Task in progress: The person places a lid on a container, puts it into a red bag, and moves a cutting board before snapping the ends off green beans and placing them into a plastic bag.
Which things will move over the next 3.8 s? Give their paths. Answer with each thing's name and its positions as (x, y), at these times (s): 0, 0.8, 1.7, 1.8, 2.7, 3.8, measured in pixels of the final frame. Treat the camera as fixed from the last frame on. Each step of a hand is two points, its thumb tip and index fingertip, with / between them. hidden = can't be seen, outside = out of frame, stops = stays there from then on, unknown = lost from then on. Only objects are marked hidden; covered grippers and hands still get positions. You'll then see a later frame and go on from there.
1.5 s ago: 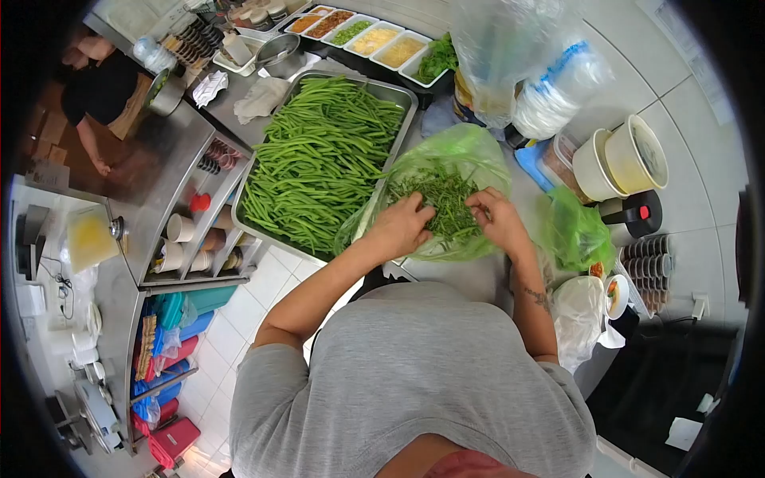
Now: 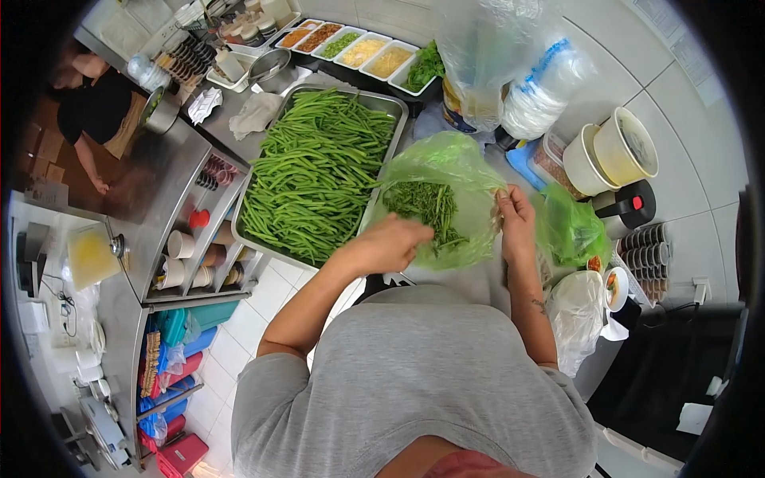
large green plastic bag of bean trimmings: (440, 200) (433, 218) (433, 218) (433, 218) (424, 238) (422, 206)
small crumpled green plastic bag: (571, 229) (552, 216) (503, 173) (500, 176) (445, 212) (451, 215)
left hand: (406, 251)/(422, 242) (440, 264)/(443, 243) (491, 170)/(502, 153) (489, 171)/(495, 154) (430, 215)/(446, 182) (438, 186)/(446, 169)
right hand: (497, 194)/(490, 193) (553, 228)/(560, 218) (501, 227)/(511, 217) (475, 228)/(484, 217) (494, 198)/(489, 211) (454, 262)/(478, 218)

